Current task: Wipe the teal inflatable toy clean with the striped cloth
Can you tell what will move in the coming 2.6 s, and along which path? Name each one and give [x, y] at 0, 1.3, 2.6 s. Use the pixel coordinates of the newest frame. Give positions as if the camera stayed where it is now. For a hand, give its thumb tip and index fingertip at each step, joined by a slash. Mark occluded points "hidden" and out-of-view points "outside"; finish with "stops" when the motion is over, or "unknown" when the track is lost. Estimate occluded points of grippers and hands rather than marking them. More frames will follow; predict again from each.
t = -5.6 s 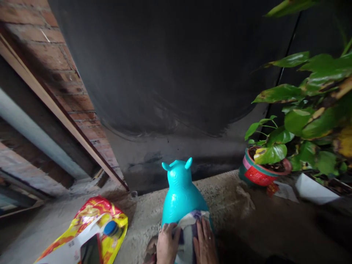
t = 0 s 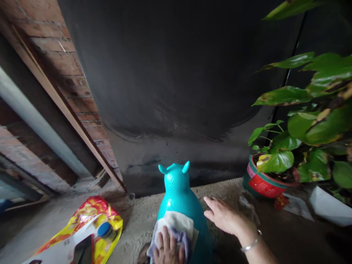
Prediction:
purple and white striped cloth: hidden [174, 226] [180, 214]

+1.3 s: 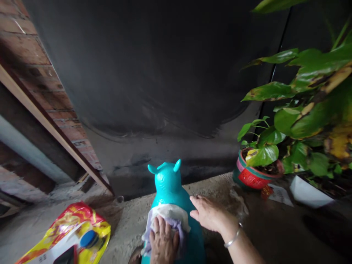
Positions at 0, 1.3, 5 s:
purple and white striped cloth: [166, 227] [172, 214] [170, 239]
left hand: [169, 234]/[166, 223] [179, 223]/[178, 206] [167, 242]/[163, 224]

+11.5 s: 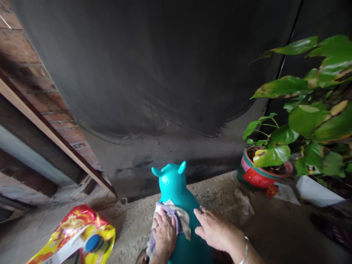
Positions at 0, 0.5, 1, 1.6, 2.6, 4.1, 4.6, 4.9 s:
purple and white striped cloth: [169, 232] [169, 230] [173, 230] [174, 229] [176, 229] [172, 225] [176, 236] [173, 229]
right hand: [200, 228]/[194, 214] [202, 228]/[196, 212] [203, 227]/[198, 212] [202, 228]/[197, 214] [199, 233]/[193, 217] [174, 224]/[179, 207] [187, 246]/[192, 225] [184, 239]/[185, 224]

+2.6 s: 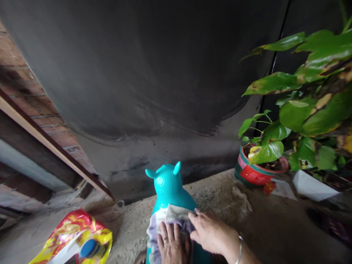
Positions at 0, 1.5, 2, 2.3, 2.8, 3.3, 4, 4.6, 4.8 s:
purple and white striped cloth: [172, 230] [169, 225] [173, 237] [169, 230] [170, 228] [174, 228] [173, 221] [173, 222] [173, 225]
left hand: [180, 240]/[174, 225] [172, 240]/[169, 221] [173, 249]/[174, 229] [177, 246]/[173, 224] [173, 232]/[168, 214] [176, 230]/[167, 215] [174, 221]/[165, 209] [174, 224]/[165, 212] [174, 233]/[165, 218]
right hand: [194, 232]/[189, 217] [170, 224]/[175, 207] [183, 246]/[189, 224] [181, 239]/[181, 223] [178, 242]/[176, 228] [195, 232]/[192, 220] [195, 229]/[193, 219] stops

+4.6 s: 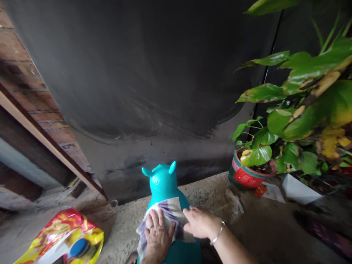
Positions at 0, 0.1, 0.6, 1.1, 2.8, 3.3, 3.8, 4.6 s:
purple and white striped cloth: [167, 221] [167, 224] [168, 223] [167, 224] [169, 225] [169, 225] [169, 228] [170, 228]
left hand: [168, 224]/[159, 212] [167, 232]/[159, 218] [169, 227]/[160, 214] [170, 235]/[162, 220] [173, 234]/[166, 218] [174, 231]/[167, 216] [174, 237]/[170, 219] [175, 240]/[172, 219]

